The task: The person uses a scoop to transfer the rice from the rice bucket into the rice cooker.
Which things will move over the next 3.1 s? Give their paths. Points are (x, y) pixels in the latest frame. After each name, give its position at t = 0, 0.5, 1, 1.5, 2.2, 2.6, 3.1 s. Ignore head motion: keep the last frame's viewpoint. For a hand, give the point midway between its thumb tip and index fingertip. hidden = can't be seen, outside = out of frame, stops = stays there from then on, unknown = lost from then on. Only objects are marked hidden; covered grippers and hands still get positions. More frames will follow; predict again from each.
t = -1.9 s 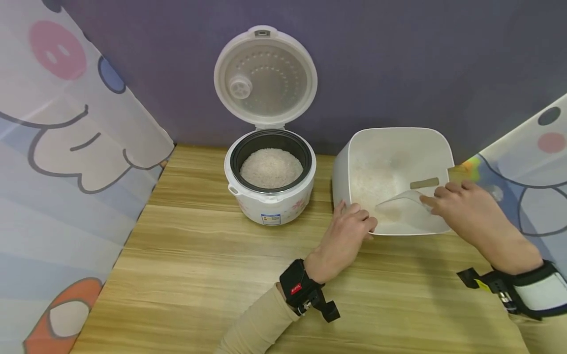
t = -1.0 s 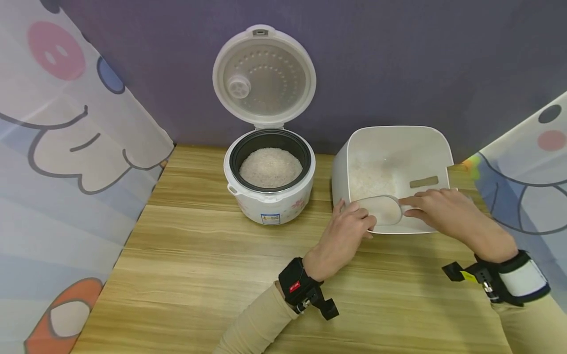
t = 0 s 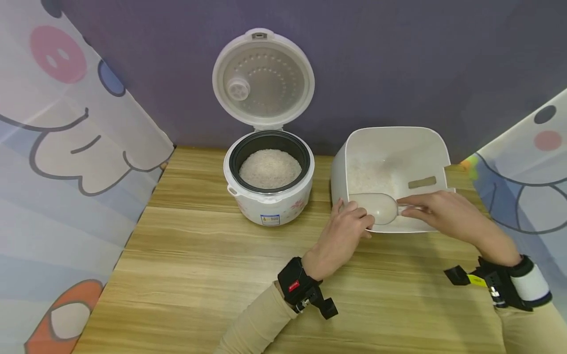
clear plastic scoop: (384, 208) (390, 205) (393, 193) (394, 183) (398, 169) (363, 147) (321, 136)
left hand: (376, 236) (377, 229) (375, 219) (375, 215) stops
right hand: (406, 212) (416, 207) (422, 198) (424, 189) (435, 172) (397, 146) (347, 129)

